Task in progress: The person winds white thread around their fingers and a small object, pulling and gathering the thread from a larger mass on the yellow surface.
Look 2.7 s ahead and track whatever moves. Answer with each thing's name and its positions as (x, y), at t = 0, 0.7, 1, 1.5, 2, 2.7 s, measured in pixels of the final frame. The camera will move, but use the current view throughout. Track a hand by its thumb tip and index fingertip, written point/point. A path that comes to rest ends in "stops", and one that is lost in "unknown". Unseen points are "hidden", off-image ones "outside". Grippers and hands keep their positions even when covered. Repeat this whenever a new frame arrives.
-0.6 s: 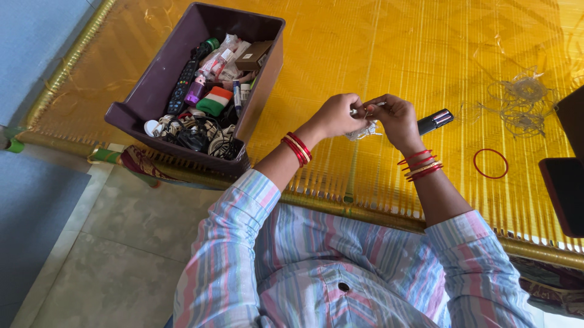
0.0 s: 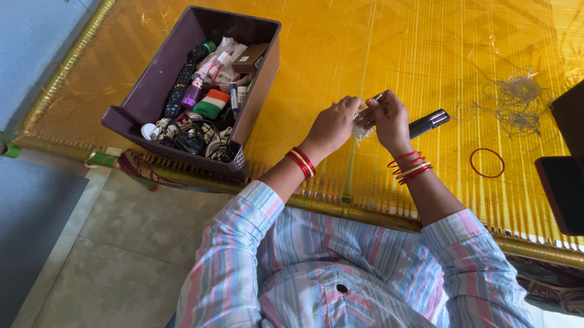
white thread bundle: (362, 128) (358, 129) (357, 125) (360, 121) (352, 115) (350, 119)
left hand: (352, 114)/(356, 108) (349, 112)/(346, 112) (347, 111)/(350, 114) (351, 107)/(350, 108) (335, 101)/(332, 103) (339, 104)/(343, 110)
right hand: (372, 101)/(373, 106) (358, 117)/(362, 97) (353, 124)/(362, 110) (374, 103)/(373, 107) (390, 97)/(386, 101) (374, 107)/(370, 106)

